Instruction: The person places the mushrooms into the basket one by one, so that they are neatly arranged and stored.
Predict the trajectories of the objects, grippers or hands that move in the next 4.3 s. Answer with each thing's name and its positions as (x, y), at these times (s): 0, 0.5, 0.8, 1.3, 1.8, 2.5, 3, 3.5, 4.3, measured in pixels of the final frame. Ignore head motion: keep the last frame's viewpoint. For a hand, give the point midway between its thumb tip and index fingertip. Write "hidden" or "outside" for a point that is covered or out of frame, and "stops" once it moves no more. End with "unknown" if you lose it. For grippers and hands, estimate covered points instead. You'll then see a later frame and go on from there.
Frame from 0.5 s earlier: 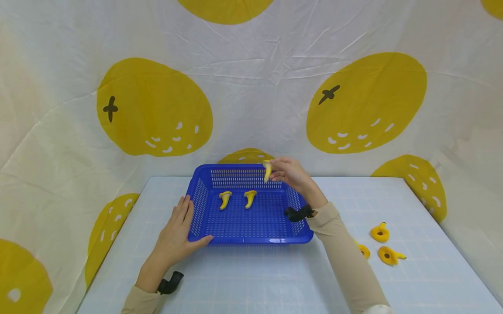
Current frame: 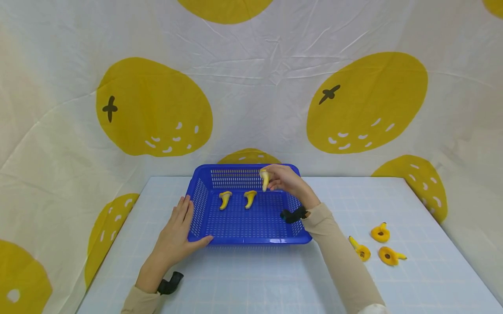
yellow toy mushroom: (265, 180) (269, 189) (271, 194) (272, 201) (273, 202) (271, 200) stops
right hand: (263, 171) (262, 183) (264, 189) (266, 198) stops

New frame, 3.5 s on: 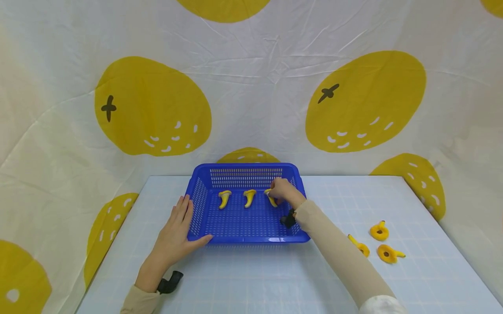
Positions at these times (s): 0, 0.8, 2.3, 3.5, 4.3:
right hand: (269, 195) (267, 196) (271, 195) (271, 181) (302, 176)

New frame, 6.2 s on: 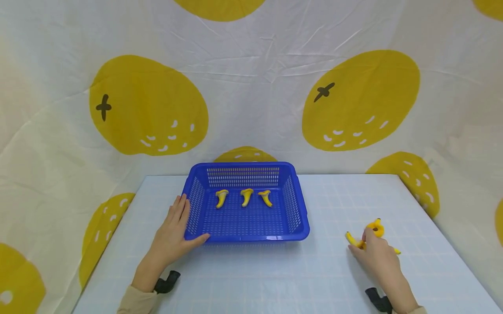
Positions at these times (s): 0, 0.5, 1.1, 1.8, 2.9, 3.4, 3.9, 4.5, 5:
yellow toy mushroom: (356, 242) (357, 242) (355, 222) (338, 203) (300, 192) (280, 191) (263, 186) (245, 184) (234, 190)
right hand: (360, 249) (360, 246) (358, 227) (342, 206) (296, 189) (276, 187) (258, 183) (241, 180) (231, 186)

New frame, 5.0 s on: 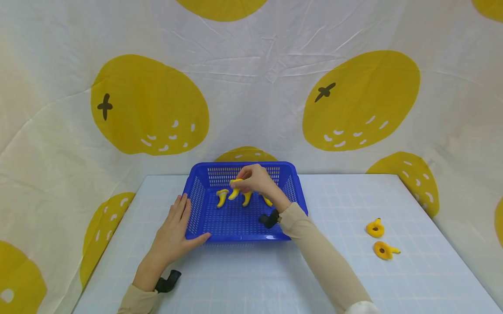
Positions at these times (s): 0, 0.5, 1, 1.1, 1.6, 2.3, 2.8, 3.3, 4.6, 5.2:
yellow toy mushroom: (235, 189) (225, 202) (223, 211) (224, 212) (225, 216) stops
right hand: (232, 185) (223, 198) (222, 207) (223, 209) (225, 213) (225, 216) stops

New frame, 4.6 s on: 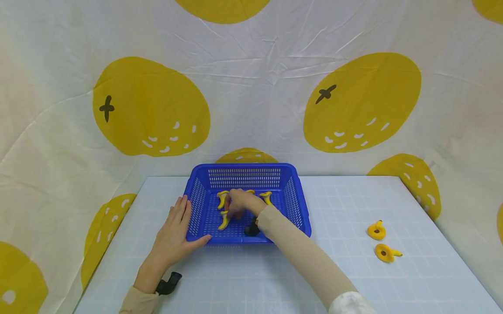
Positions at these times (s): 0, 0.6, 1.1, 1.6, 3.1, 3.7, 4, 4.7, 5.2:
right hand: (226, 217) (226, 219) (225, 218) (225, 220) (221, 217) (224, 197) (234, 190) (307, 177) (370, 193)

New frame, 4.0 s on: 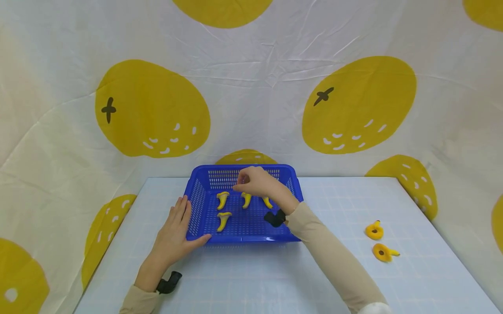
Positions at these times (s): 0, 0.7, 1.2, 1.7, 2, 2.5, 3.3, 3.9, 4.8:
yellow toy mushroom: (374, 230) (374, 230) (374, 230) (374, 230) (373, 228) (373, 227) (367, 203) (355, 195) (299, 173)
right hand: (234, 190) (305, 177) (367, 193) (377, 225) (375, 231) (375, 230) (366, 205) (359, 196) (305, 169)

